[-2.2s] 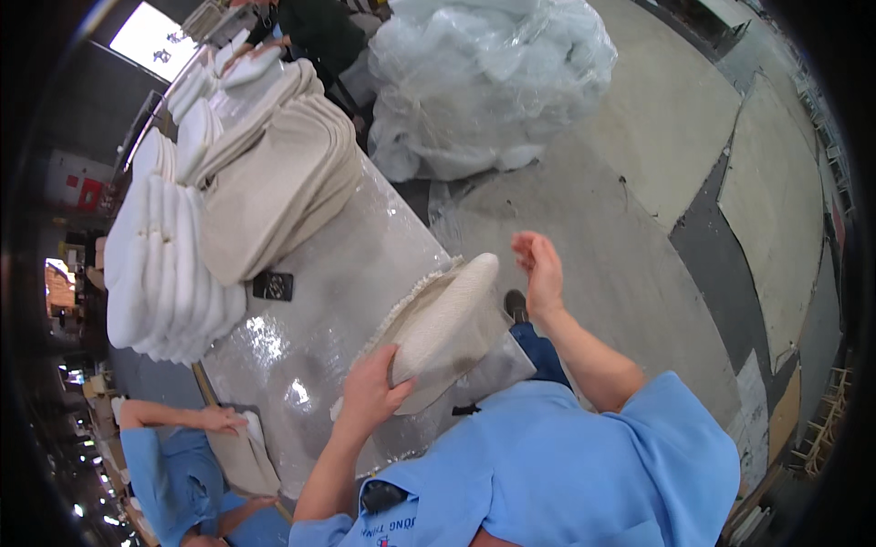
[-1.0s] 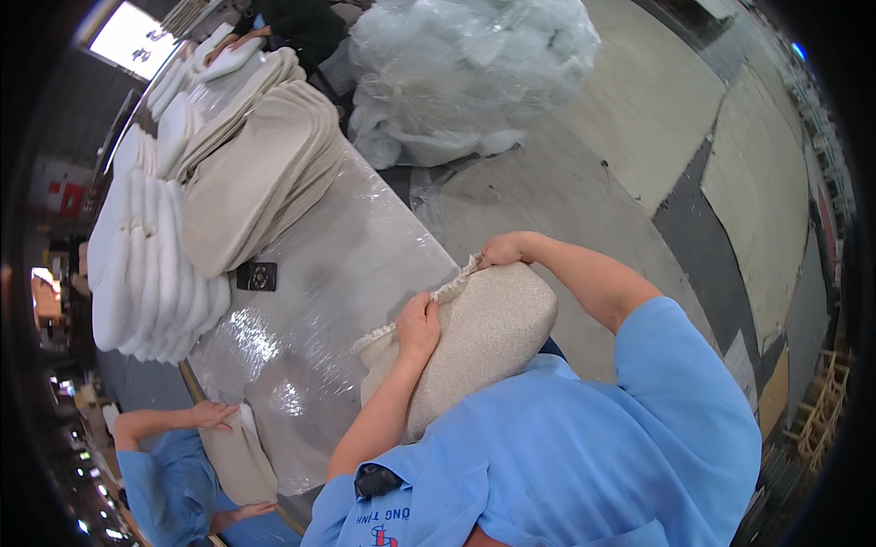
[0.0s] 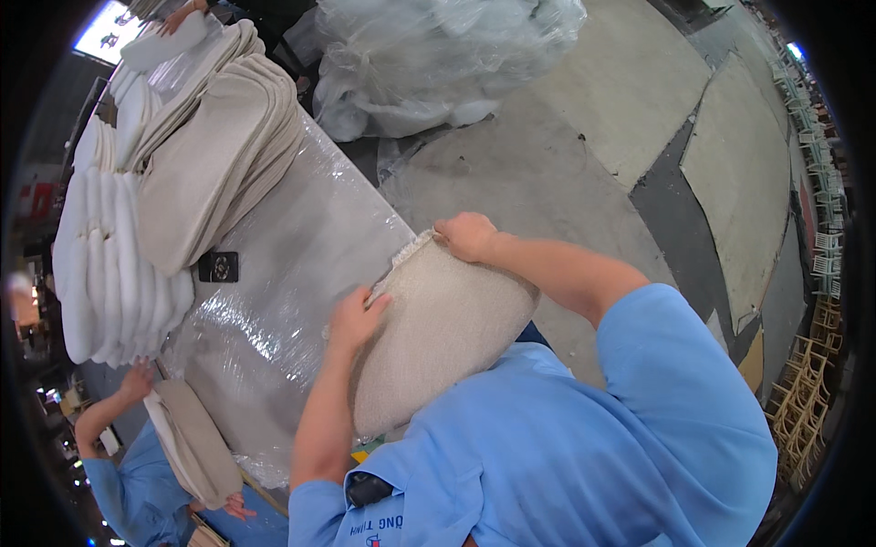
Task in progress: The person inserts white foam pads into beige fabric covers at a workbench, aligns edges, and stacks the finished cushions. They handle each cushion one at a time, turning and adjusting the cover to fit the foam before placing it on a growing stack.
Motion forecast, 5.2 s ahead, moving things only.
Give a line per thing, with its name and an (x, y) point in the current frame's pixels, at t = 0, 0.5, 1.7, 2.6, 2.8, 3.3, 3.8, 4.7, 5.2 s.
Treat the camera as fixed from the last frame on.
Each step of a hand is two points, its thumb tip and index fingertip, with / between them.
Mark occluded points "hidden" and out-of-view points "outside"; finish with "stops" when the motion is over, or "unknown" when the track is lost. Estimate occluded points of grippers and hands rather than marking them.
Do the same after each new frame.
foam cushion in beige fabric cover: (435, 325) (442, 330) (410, 325) (431, 328) (441, 307) (448, 298) (453, 300) (456, 304) (444, 286)
left hand: (383, 292)/(372, 301) (361, 307)/(356, 321) (301, 381)/(331, 377) (408, 289)/(396, 283) (426, 265)/(422, 267) (420, 254)/(407, 260) (426, 264)/(416, 280) (425, 272)/(418, 286) (405, 290)/(405, 306)
right hand: (440, 239)/(444, 236) (443, 243)/(443, 238) (492, 211)/(473, 246) (473, 198)/(465, 232) (493, 181)/(475, 216) (477, 276)/(460, 277) (495, 250)/(468, 260) (463, 264)/(459, 274) (470, 256)/(465, 262)

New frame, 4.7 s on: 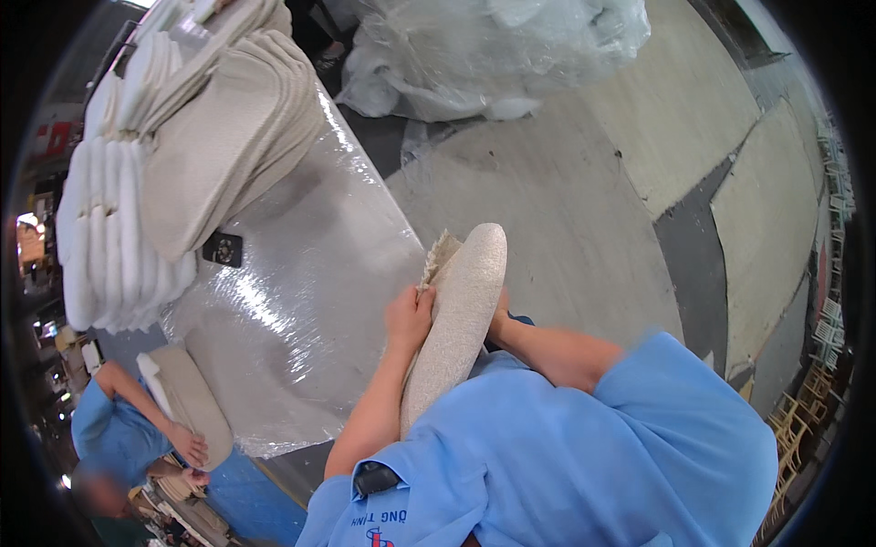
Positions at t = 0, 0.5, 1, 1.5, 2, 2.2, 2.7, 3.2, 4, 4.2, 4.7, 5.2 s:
foam cushion in beige fabric cover: (456, 317) (447, 298) (460, 288) (438, 267) (443, 271) (431, 271) (413, 317) (420, 328) (463, 353) (470, 348) (448, 363) (469, 350)
left hand: (430, 285)/(420, 296) (407, 297)/(404, 311) (418, 287)/(414, 300) (406, 270)/(403, 282) (412, 278)/(405, 286) (402, 309)/(384, 289) (405, 395)/(375, 366) (398, 416)/(363, 401) (415, 410)/(426, 411) (407, 395)/(421, 399) (426, 441)/(433, 432) (400, 402)/(413, 400)
right hand: (470, 275)/(465, 282) (479, 273)/(473, 275) (485, 250)/(473, 263) (469, 240)/(464, 249) (461, 247)/(463, 258) (458, 246)/(466, 253) (383, 148)/(384, 166) (449, 171)/(448, 195) (474, 280)/(498, 241) (465, 264)/(495, 241) (497, 295)/(515, 277) (463, 262)/(497, 246)

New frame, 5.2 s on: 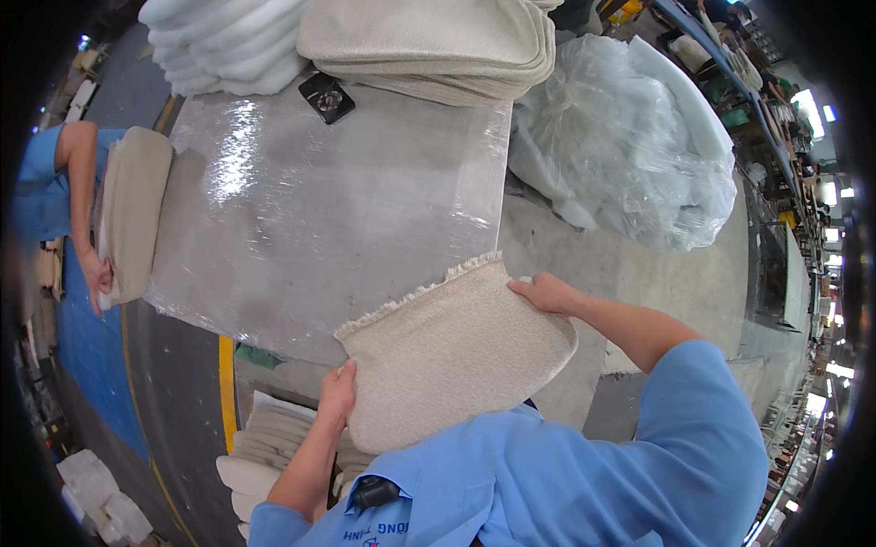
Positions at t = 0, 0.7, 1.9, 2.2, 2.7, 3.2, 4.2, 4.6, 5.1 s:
foam cushion in beige fabric cover: (454, 356) (444, 304) (413, 245) (425, 264) (422, 271) (401, 261) (411, 317) (411, 306) (388, 304)
white padding scrap: hidden hidden (333, 344) (490, 226) (544, 133) (586, 54) (324, 248) (227, 336) hidden
left hand: (353, 359)/(359, 367) (401, 387)/(374, 340) (379, 346)/(356, 296) (396, 342)/(366, 285) (402, 302)/(370, 221) (388, 279)/(367, 214) (321, 259)/(323, 258) (232, 342)/(231, 340) (288, 347)/(281, 335)
right hand: (509, 283)/(530, 293) (575, 194)/(528, 176) (361, 353)/(360, 339) (503, 194)/(486, 201) (430, 259)/(435, 243) (587, 59)/(593, 54) (439, 211)/(429, 186) (431, 212)/(422, 203) (398, 248)/(395, 237)

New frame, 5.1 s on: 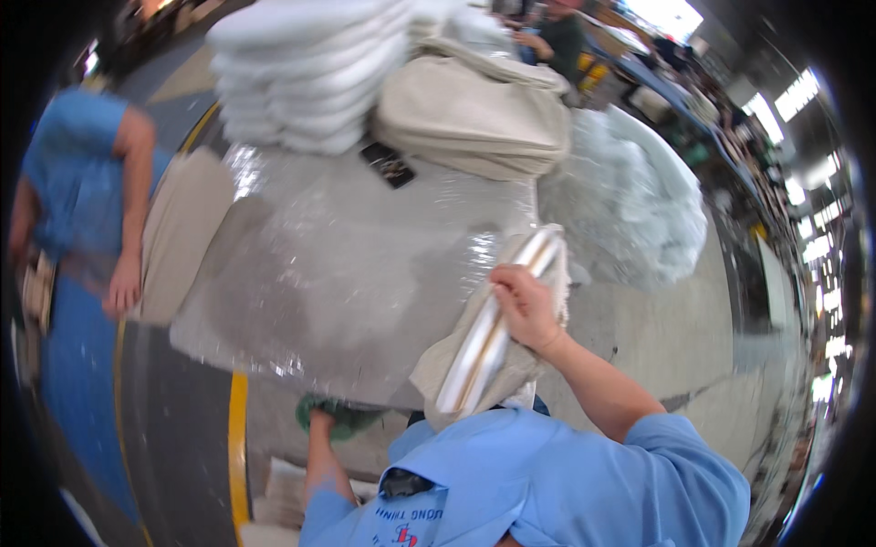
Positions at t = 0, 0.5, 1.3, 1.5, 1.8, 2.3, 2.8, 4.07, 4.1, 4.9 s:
foam cushion in beige fabric cover: (490, 332) (513, 329) (491, 308) (500, 310) (491, 288) (512, 278) (494, 301) (519, 295) (517, 291) (509, 287)
white padding scrap: hidden hidden hidden hidden (459, 357) (459, 322) (370, 385) hidden hidden hidden
left hand: (338, 404)/(327, 393) (382, 392)/(360, 362) (463, 388)/(448, 352) (467, 385)/(455, 348) (479, 372)/(466, 338) (475, 326)/(472, 317) (359, 393)/(365, 392) (499, 326)/(480, 276) (500, 328)/(483, 278) (509, 204)/(516, 188)
right hand: (498, 287)/(495, 278) (514, 292)/(517, 282) (523, 273)/(519, 263) (536, 233)/(541, 233) (463, 357)/(462, 353) (478, 326)/(474, 319) (494, 336)/(484, 299) (523, 223)/(528, 201) (532, 207)/(536, 187) (518, 216)/(525, 217)

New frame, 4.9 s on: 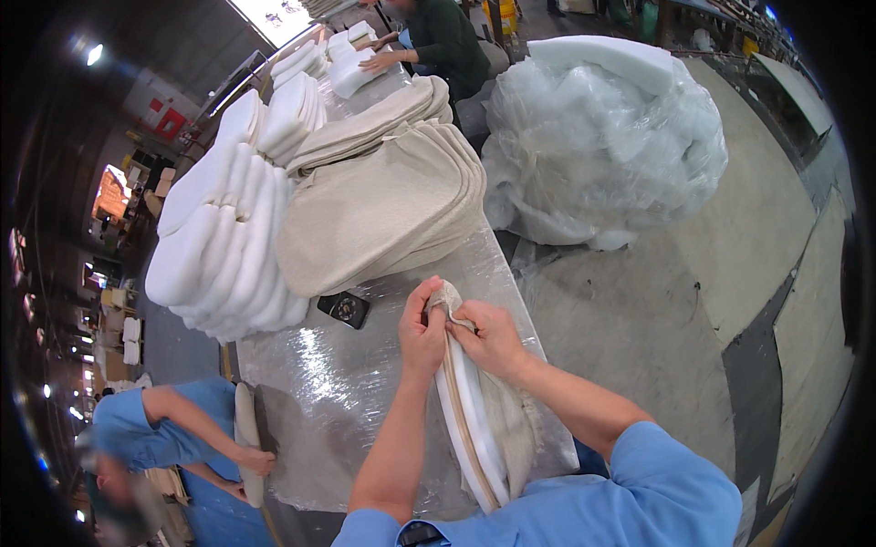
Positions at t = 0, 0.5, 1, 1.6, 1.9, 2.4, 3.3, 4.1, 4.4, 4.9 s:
foam cushion in beige fabric cover: (475, 403) (477, 388) (471, 381) (476, 365) (472, 376) (465, 377) (455, 369) (425, 374) (401, 440) (442, 486)
left hand: (441, 305)/(438, 282) (450, 301)/(454, 300) (438, 313)/(445, 316) (414, 295)/(431, 303) (438, 245)/(451, 262) (428, 267)/(438, 270) (419, 319)/(441, 326) (401, 389)/(424, 389) (440, 485)/(450, 481) outside
right hand: (448, 326)/(457, 318) (457, 304)/(456, 314) (469, 306)/(467, 326) (492, 232)/(448, 261) (479, 232)/(445, 235) (439, 257)/(444, 230) (421, 355)/(445, 356) (413, 304)/(392, 326) (390, 335)/(341, 346) (414, 373)/(354, 370)

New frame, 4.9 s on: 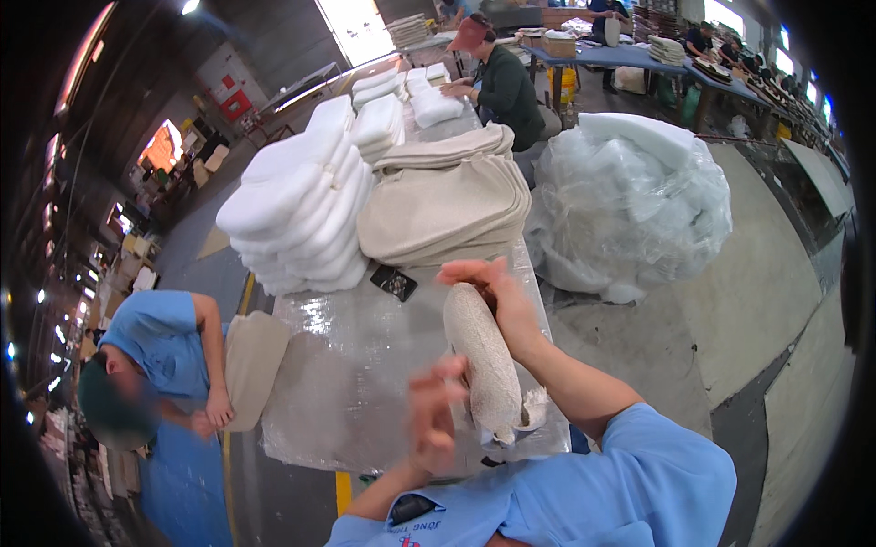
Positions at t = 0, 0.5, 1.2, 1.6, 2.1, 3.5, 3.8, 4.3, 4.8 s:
foam cushion in beige fabric cover: (485, 366) (489, 407) (476, 397) (481, 409) (477, 421) (508, 371) (503, 366) (507, 352) (509, 338)
left hand: (444, 433)/(462, 393) (462, 349)/(455, 301) (419, 390)/(421, 309) (440, 320)/(431, 271) (444, 402)/(429, 318) (486, 276)/(501, 280) (484, 288)/(488, 267) (489, 285)/(498, 287) (489, 294)/(496, 295)
right hand: (496, 256)/(448, 265) (514, 340)/(454, 284) (513, 349)/(477, 292) (499, 322)/(453, 271) (496, 404)/(471, 323) (512, 274)/(502, 282) (501, 282)/(497, 289) (495, 295)/(497, 302) (507, 261)/(490, 278)

